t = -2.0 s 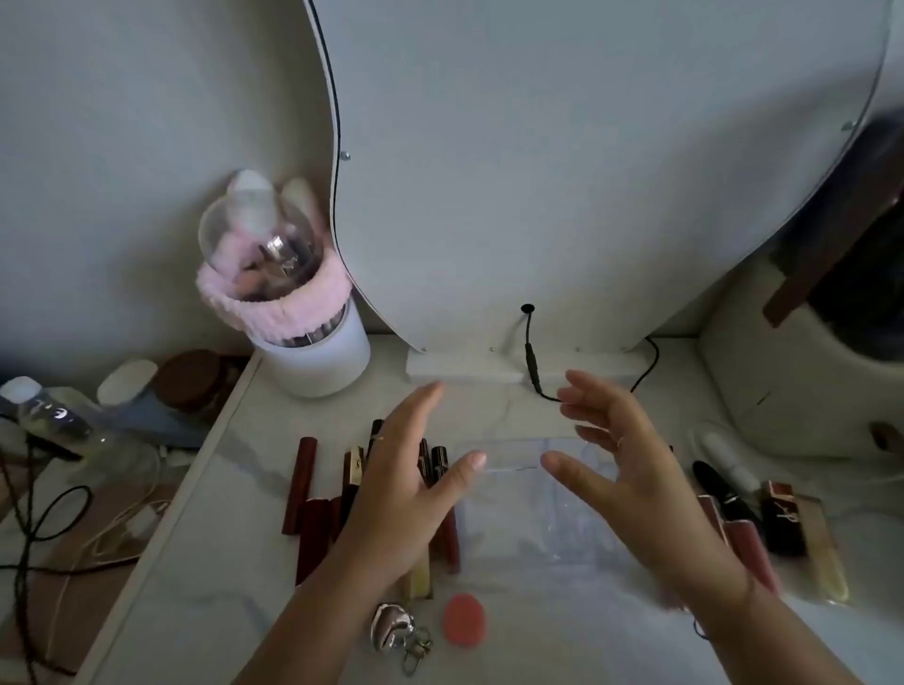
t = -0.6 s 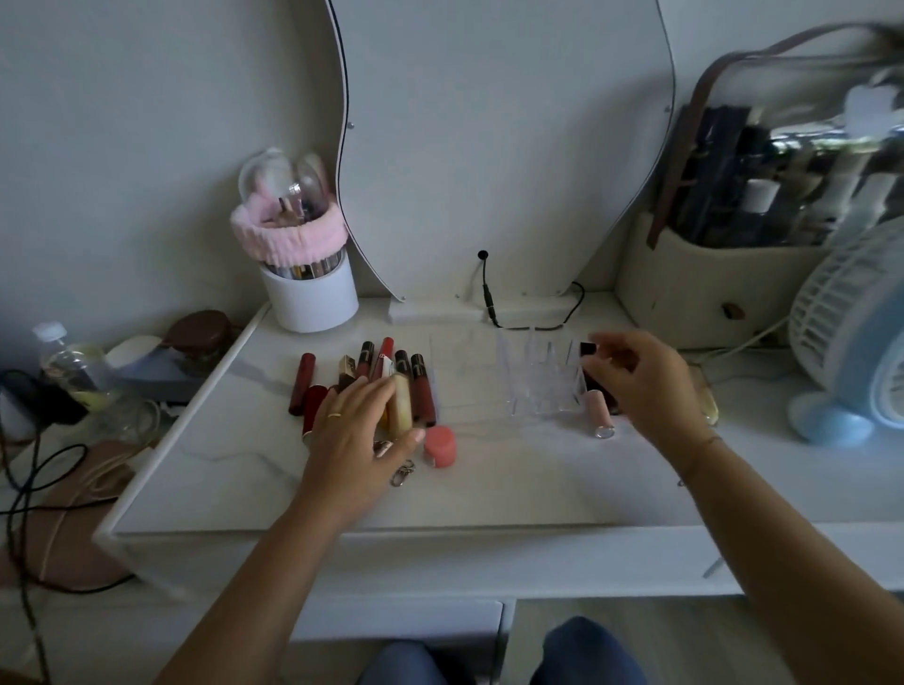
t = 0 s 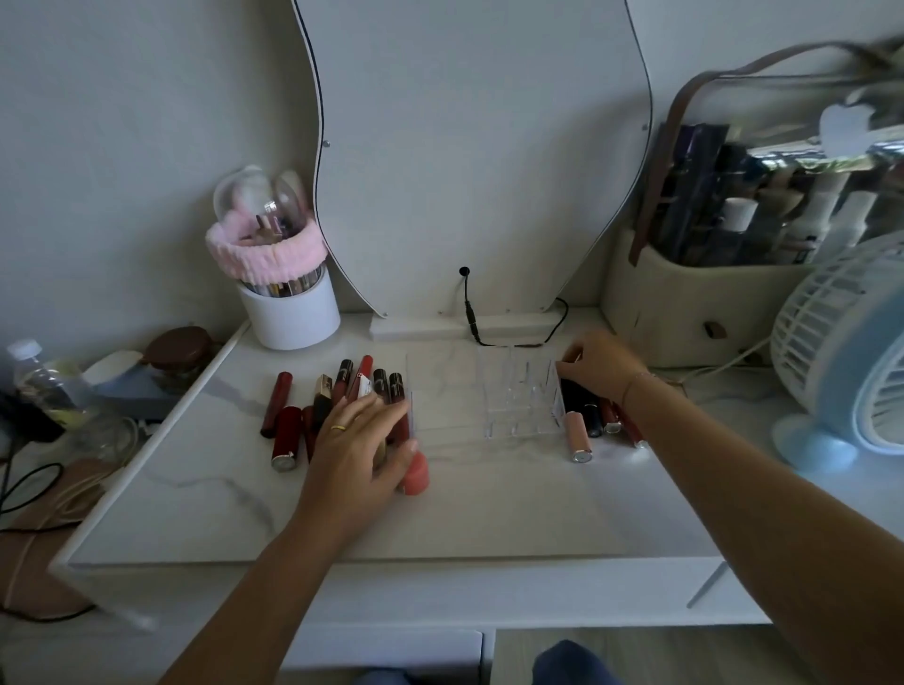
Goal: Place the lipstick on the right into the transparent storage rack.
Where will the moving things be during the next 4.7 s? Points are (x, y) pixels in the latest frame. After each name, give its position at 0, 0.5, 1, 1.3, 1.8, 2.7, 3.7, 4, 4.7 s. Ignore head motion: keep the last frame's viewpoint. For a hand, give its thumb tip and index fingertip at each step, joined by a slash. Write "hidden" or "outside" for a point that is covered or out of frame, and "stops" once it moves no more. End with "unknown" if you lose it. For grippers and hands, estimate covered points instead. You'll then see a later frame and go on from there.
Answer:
square black lipstick: (571, 384) (576, 346) (500, 322) (492, 359) (500, 351) stops
black bullet-shaped lipstick: (592, 419) (592, 419) (592, 419) (592, 419) (592, 419) (568, 355) (496, 378) stops
black bullet-shaped lipstick: (608, 385) (608, 385) (608, 385) (608, 385) (608, 385) (608, 385) (608, 385) (603, 381) (523, 356)
right hand: (555, 363)/(566, 375) (579, 316)/(577, 313) (513, 303)/(507, 282) (499, 341)/(490, 327) (579, 350)/(584, 351) (560, 324)/(561, 314) (583, 350)/(584, 342) (599, 382)/(599, 380) (525, 338)/(522, 318)

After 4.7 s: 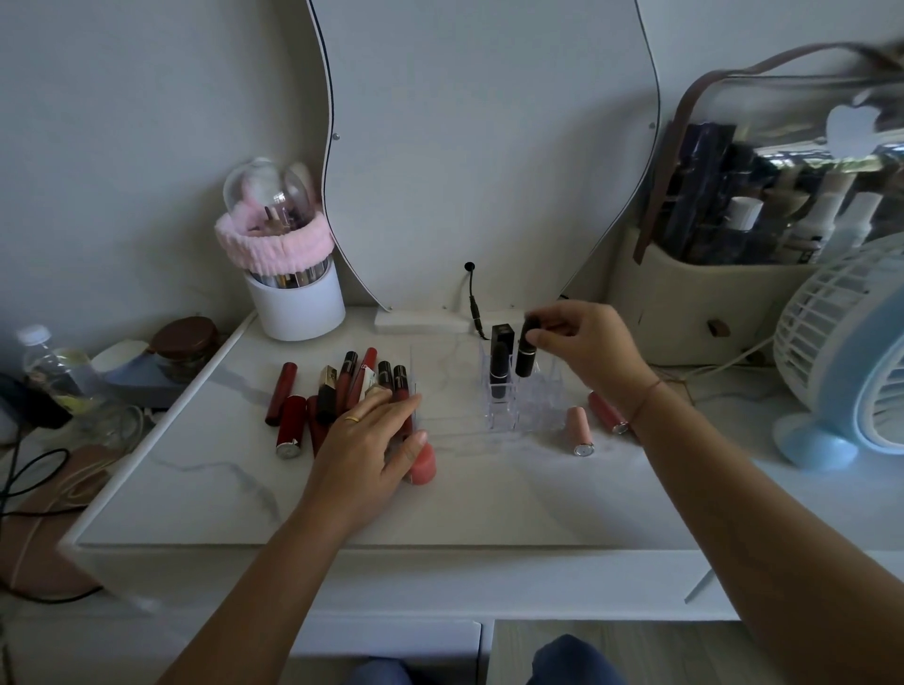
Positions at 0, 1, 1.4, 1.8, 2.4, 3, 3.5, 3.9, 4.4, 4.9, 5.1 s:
black bullet-shaped lipstick: (527, 347) (525, 367) stops
black lipstick with gold top: (655, 407) (655, 407) (655, 372) (580, 340) (547, 373) stops
peach lipstick with silver end: (579, 431) (579, 431) (579, 431) (579, 431) (579, 431) (577, 438) (525, 397) (499, 397) (502, 405) stops
pink lipstick with silver end: (605, 412) (605, 412) (605, 412) (605, 412) (605, 412) (605, 412) (605, 412) (605, 412) (601, 406) (597, 401) (597, 383)
right hand: (529, 332)/(527, 312) (636, 374)/(657, 391) (629, 372)/(633, 359) (585, 318)/(585, 303) (544, 358)/(540, 344) (575, 410)/(576, 403) (530, 384)/(526, 360) (499, 387)/(502, 372) (549, 394)/(555, 378) (592, 393)/(594, 382) (581, 380)/(586, 361)

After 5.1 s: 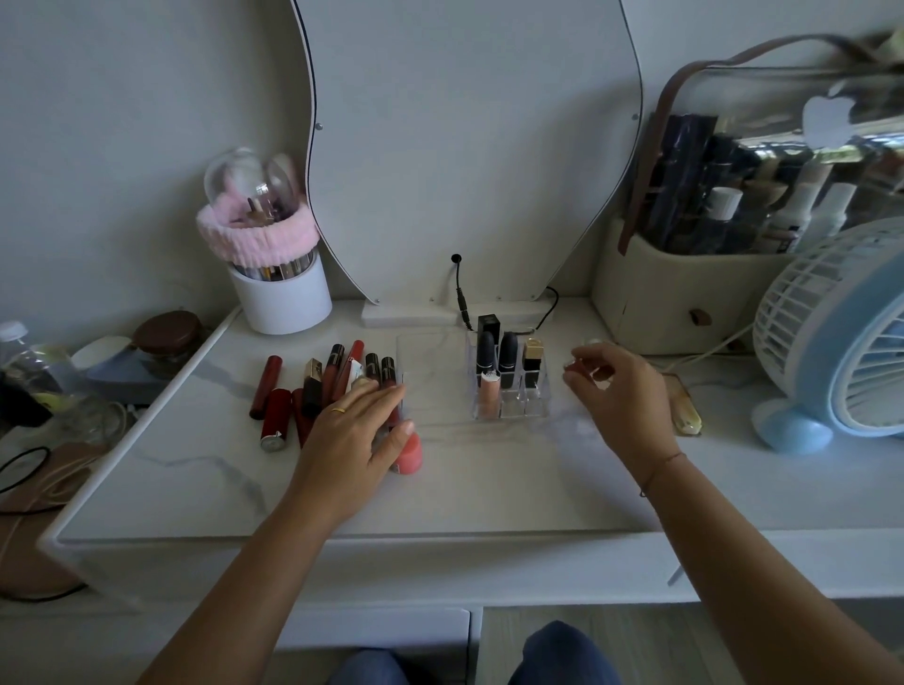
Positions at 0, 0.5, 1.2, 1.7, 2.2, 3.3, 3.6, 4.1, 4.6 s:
pink lipstick with silver end: (582, 371) (516, 372) (513, 393) stops
dark rose lipstick with silver end: (626, 414) (626, 414) (626, 414) (610, 404) (540, 374) (539, 390) stops
long gold lipstick: (682, 407) (682, 407) (682, 407) (682, 407) (682, 407) (682, 384) (670, 383) (549, 290) (531, 312)
right hand: (566, 369)/(571, 351) (512, 362)/(520, 342) (521, 375)/(527, 364) (606, 398)/(611, 385) (539, 368)/(543, 346) (664, 395)/(688, 382) (655, 376)/(660, 396) (546, 299)/(550, 279) (528, 319)/(525, 295)

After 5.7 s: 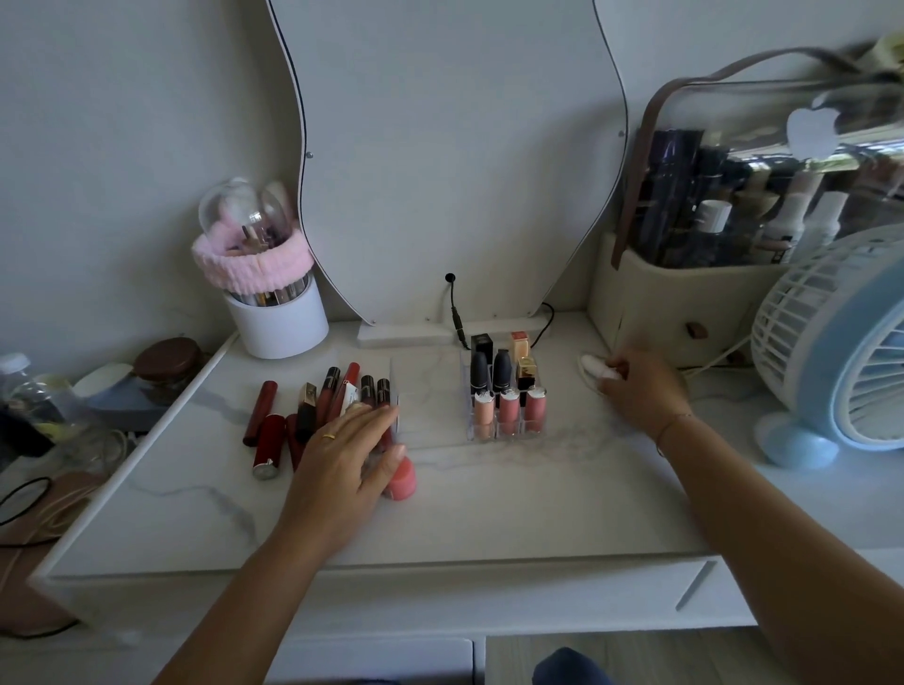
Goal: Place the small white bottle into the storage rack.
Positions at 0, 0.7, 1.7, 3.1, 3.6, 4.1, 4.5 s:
black bullet-shaped lipstick: (479, 373) (479, 373) (479, 373) (488, 327) (488, 344) stops
small white bottle: (600, 370) (513, 319) (494, 331) (528, 313) (514, 318) (494, 324) (480, 370)
left hand: (400, 441)/(394, 405) (482, 334)/(483, 313) (474, 352)/(483, 328) (496, 313)/(495, 300) (492, 339)/(494, 327) (467, 330)/(467, 317) (467, 393)/(450, 343)
right hand: (597, 373)/(603, 373) (521, 311)/(521, 294) (491, 319)/(488, 303) (530, 296)/(534, 281) (516, 303)/(518, 286) (496, 308)/(495, 292) (480, 355)/(479, 342)

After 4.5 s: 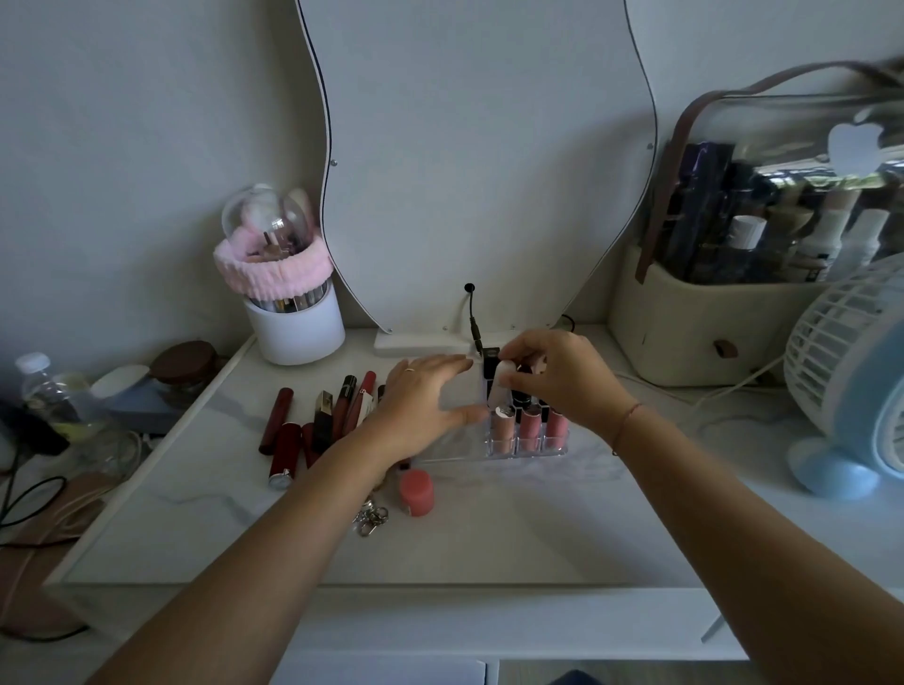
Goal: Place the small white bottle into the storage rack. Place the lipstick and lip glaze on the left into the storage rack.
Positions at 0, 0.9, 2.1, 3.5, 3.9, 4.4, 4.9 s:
small white bottle: (501, 384) (503, 393) (486, 394) (500, 389) stops
slim dark red lip glaze: (275, 419) (275, 419) (275, 419) (275, 419) (275, 419) (275, 419) (280, 383)
left hand: (488, 407)/(470, 354) (422, 442)/(398, 398) (474, 401)/(472, 393) (505, 382)/(500, 361) (446, 397)/(441, 376) (269, 401)/(263, 404) (291, 362)/(287, 366)
right hand: (502, 369)/(501, 356) (573, 412)/(567, 392) (571, 418)/(555, 410) stops

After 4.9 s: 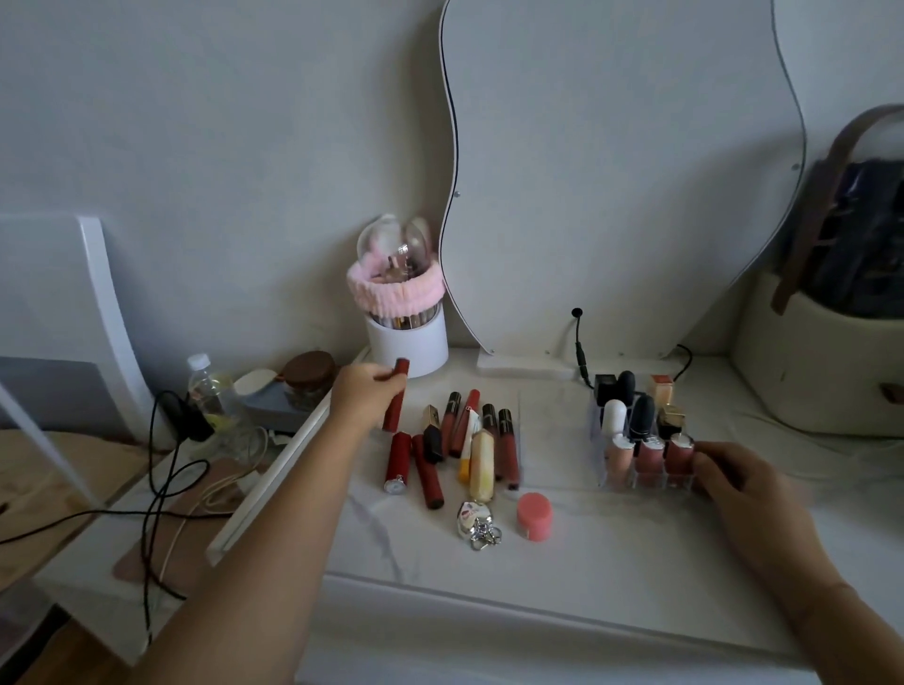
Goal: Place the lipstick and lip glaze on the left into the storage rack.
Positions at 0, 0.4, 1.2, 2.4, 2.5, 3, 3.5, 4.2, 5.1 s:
slim dark red lip glaze: (395, 394) (531, 368) (529, 401) stops
slim gold and black lipstick: (431, 435) (431, 435) (431, 435) (431, 435) (431, 435) (432, 436) (497, 347) (544, 399) (539, 400)
left hand: (407, 376)/(402, 379) (531, 355)/(528, 344) (535, 390)/(528, 373) (454, 379)/(449, 367) (425, 389)/(420, 382) (446, 409)/(431, 420) (493, 310)/(496, 298) (553, 379)/(550, 366) (474, 367)/(470, 370)
right hand: (697, 457)/(679, 447) (697, 456)/(681, 449) (694, 456)/(680, 449) (670, 429)/(659, 415) stops

